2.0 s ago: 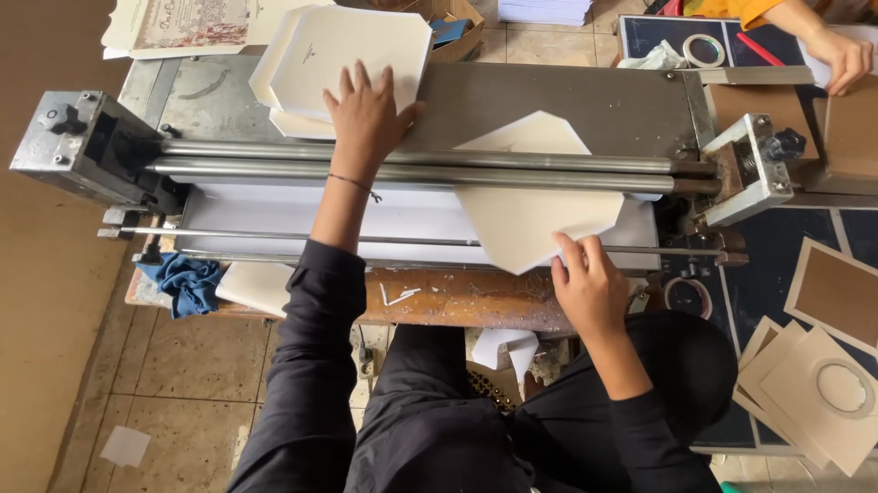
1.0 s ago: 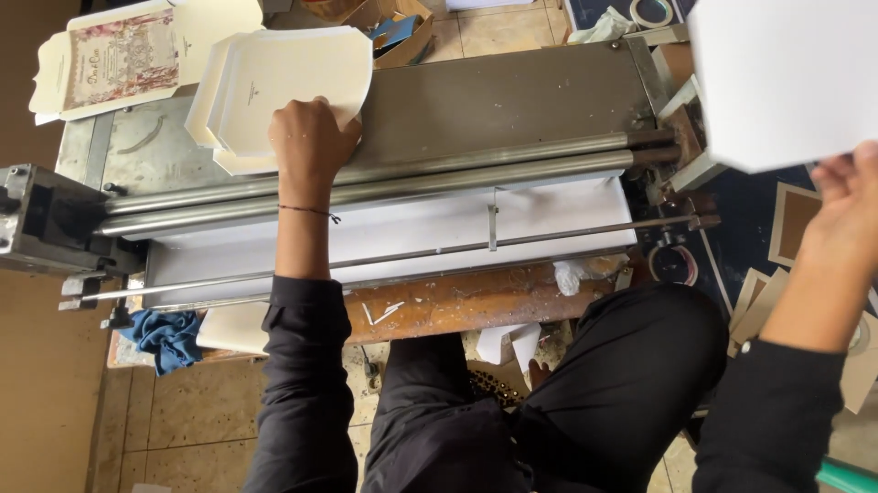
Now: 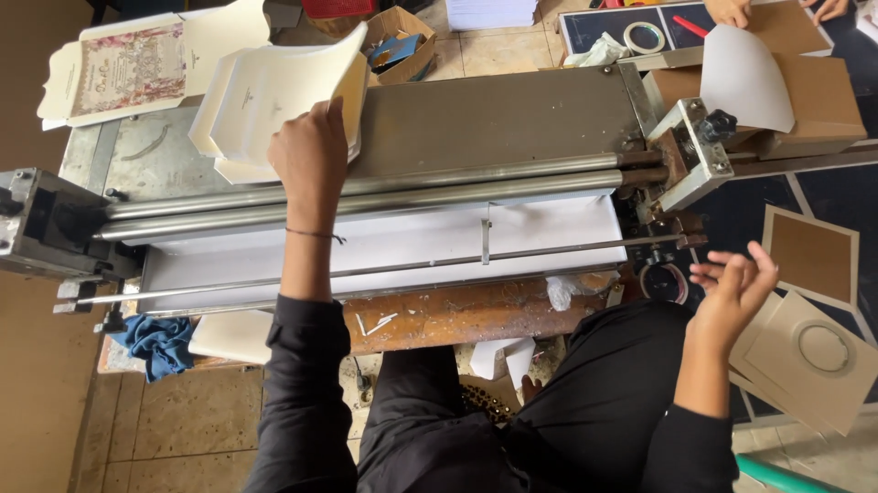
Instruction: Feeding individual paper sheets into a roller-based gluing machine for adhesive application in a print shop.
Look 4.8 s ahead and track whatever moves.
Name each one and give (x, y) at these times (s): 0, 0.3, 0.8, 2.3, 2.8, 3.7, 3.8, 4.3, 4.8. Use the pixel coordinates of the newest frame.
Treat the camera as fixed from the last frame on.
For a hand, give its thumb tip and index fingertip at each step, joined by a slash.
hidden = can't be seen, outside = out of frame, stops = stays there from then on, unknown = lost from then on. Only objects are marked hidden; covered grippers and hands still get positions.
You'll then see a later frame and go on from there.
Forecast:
cream octagonal paper sheet: (295, 96) (420, 89) (469, 121) (665, 231) (766, 213) (747, 219) (742, 220) (805, 205) (841, 66)
cream octagonal paper sheet: hidden (289, 108) (289, 108) (356, 104) (467, 152) (495, 151) (500, 150) (507, 143) (514, 146)
left hand: (329, 100)/(328, 140) (441, 128)/(437, 114) (495, 157)/(485, 144) (365, 162)/(380, 119) (476, 216)/(505, 172) (497, 208)/(535, 171) (501, 211)/(538, 173) (501, 211)/(545, 172) (508, 209)/(552, 172)
right hand: (742, 257)/(752, 245) (742, 263)/(750, 249) (722, 261)/(723, 248) (701, 272)/(709, 270) (728, 272)/(744, 281) (718, 278)/(737, 266) (718, 276)/(736, 264) (794, 254)/(805, 252) outside

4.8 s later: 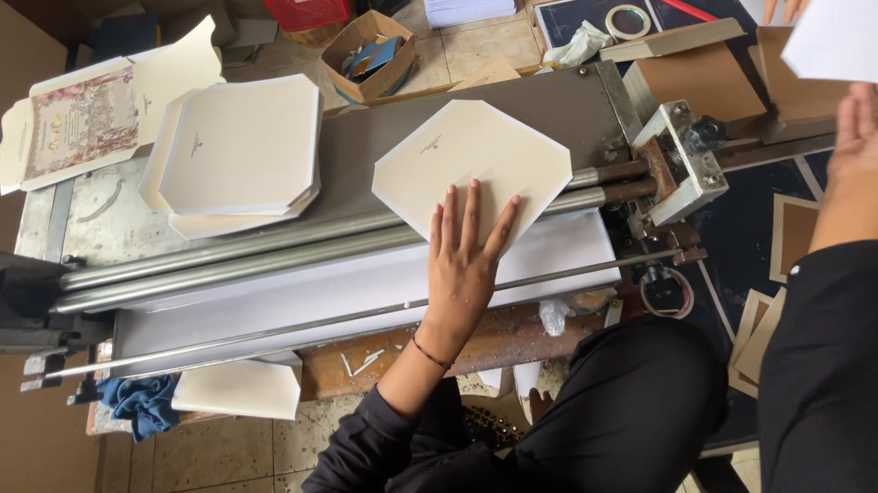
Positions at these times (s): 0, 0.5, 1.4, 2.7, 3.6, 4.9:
cream octagonal paper sheet: (837, 38) (793, 112) stops
cream octagonal paper sheet: (472, 174) (465, 173) (442, 181) (431, 181) stops
left hand: (476, 238)/(514, 199) (473, 235)/(509, 197) (457, 239)/(487, 203) (482, 242)/(477, 203) (482, 244)/(474, 204) (495, 255)/(476, 204)
right hand: outside (729, 247)/(757, 220) (679, 296)/(682, 277) (705, 314)/(662, 337) (688, 310)/(647, 321) (686, 312)/(647, 323)

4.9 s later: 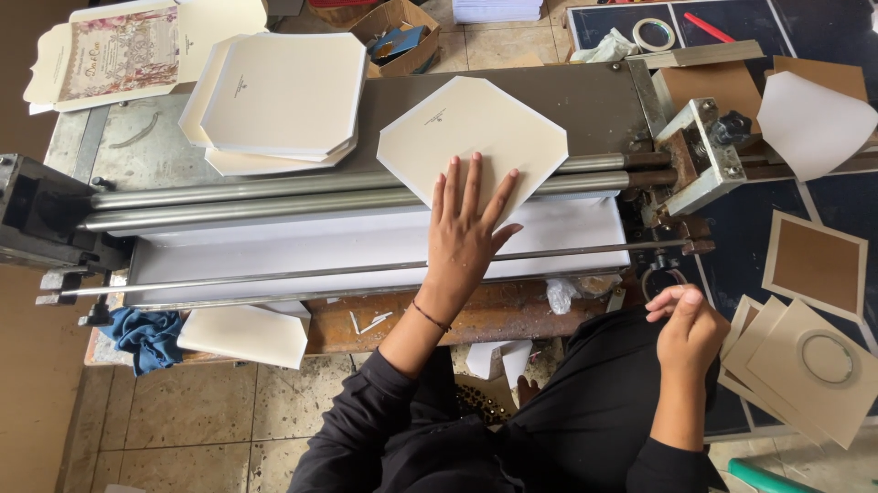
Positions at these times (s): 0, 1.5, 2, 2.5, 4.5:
cream octagonal paper sheet: (472, 147) (479, 147) (478, 118) (479, 114) (874, 51)
cream octagonal paper sheet: (285, 95) (285, 95) (285, 95) (285, 95) (395, 72)
left hand: (521, 227)/(515, 171) (537, 245)/(520, 174) (530, 173)/(511, 130) (510, 168)/(492, 118) (360, 134)/(389, 86)

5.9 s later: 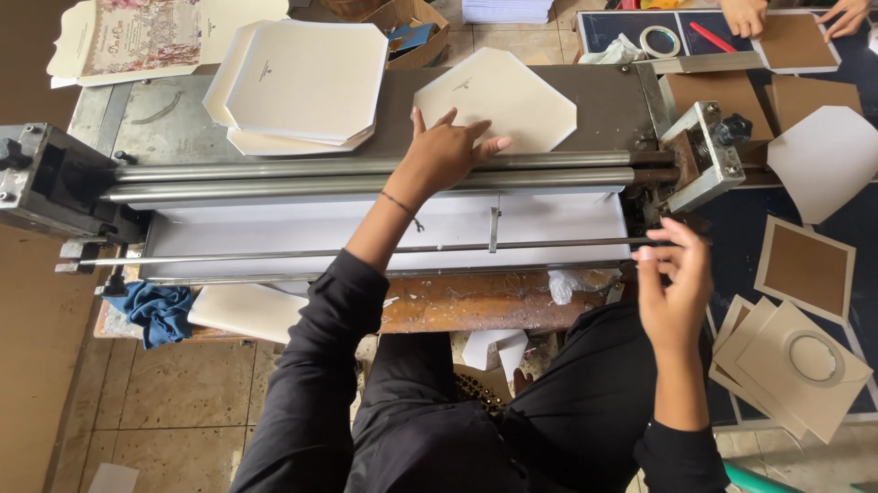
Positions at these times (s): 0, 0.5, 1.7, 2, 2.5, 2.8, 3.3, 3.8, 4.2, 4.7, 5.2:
cream octagonal paper sheet: (495, 107) (509, 182) (849, 65) (792, 80) (757, 84) stops
cream octagonal paper sheet: (307, 81) (307, 81) (313, 80) (314, 79) (372, 46) (473, 87) (492, 136) (496, 211) (515, 232) (771, 206) (803, 223)
cream octagonal paper sheet: hidden hidden hidden hidden (305, 75) (305, 75) (305, 75) (305, 75) (303, 71) (482, 128) (525, 106)
left hand: (504, 145)/(488, 125) (386, 125)/(352, 89) (346, 128)/(346, 128) (353, 125)/(347, 132) (393, 89)/(389, 64) (505, 128)/(486, 101) (451, 117)/(435, 85) (377, 135)/(348, 89) (324, 100)/(333, 99) (450, 201)/(499, 164) (484, 204)/(532, 169)
right hand: (649, 250)/(664, 225) (542, 256)/(552, 226) outside/(876, 125) (821, 144)/(795, 146) (743, 267)/(745, 255) (740, 259)/(743, 248) (598, 243)/(608, 219) (543, 253)/(538, 248) (608, 269)/(596, 265) (745, 271)/(766, 282) (727, 278)/(745, 270)

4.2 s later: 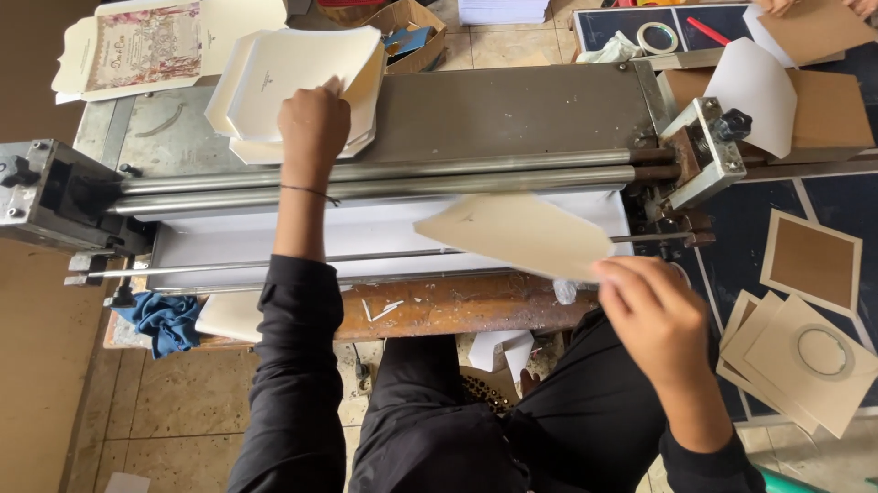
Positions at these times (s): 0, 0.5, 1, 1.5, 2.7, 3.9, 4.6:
cream octagonal paper sheet: (519, 236) (776, 201) (808, 217) (778, 260) (771, 234) (766, 241) (764, 236)
cream octagonal paper sheet: (305, 82) (483, 135) (526, 111) (499, 113) (486, 127) (464, 135) (457, 137)
left hand: (325, 109)/(333, 107) (453, 204)/(500, 167) (486, 207)/(533, 171) (484, 212)/(530, 171) (484, 198)/(523, 161) (470, 197)/(505, 161) (466, 198)/(500, 159)
right hand: (613, 269)/(600, 265) (751, 266)/(773, 277) (734, 274)/(751, 266) (742, 282)/(752, 276) (733, 273)/(749, 261) (735, 278)/(747, 264) (735, 279)/(748, 274)

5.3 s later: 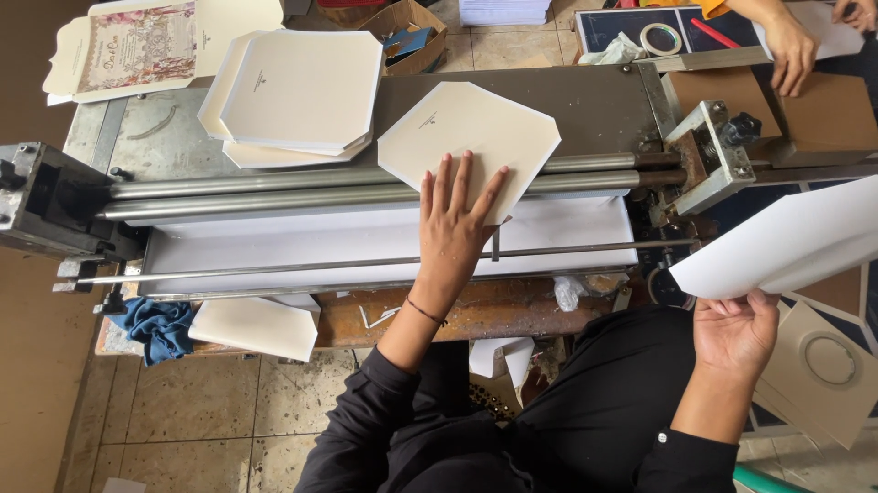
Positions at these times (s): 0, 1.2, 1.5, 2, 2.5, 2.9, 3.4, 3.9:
cream octagonal paper sheet: (782, 242) (792, 249) (828, 286) (825, 118) (758, 82) (765, 101) stops
left hand: (508, 218)/(504, 167) (512, 219)/(507, 168) (512, 221)/(507, 169) (515, 221)/(510, 167) (516, 223)/(513, 167) (528, 225)/(517, 168) stops
right hand: (748, 292)/(766, 278) (761, 295)/(766, 276) (808, 305)/(795, 297) (842, 174)/(824, 174) (761, 146)/(768, 157) (729, 262)/(754, 246) (705, 269)/(720, 250) (701, 269)/(717, 252)

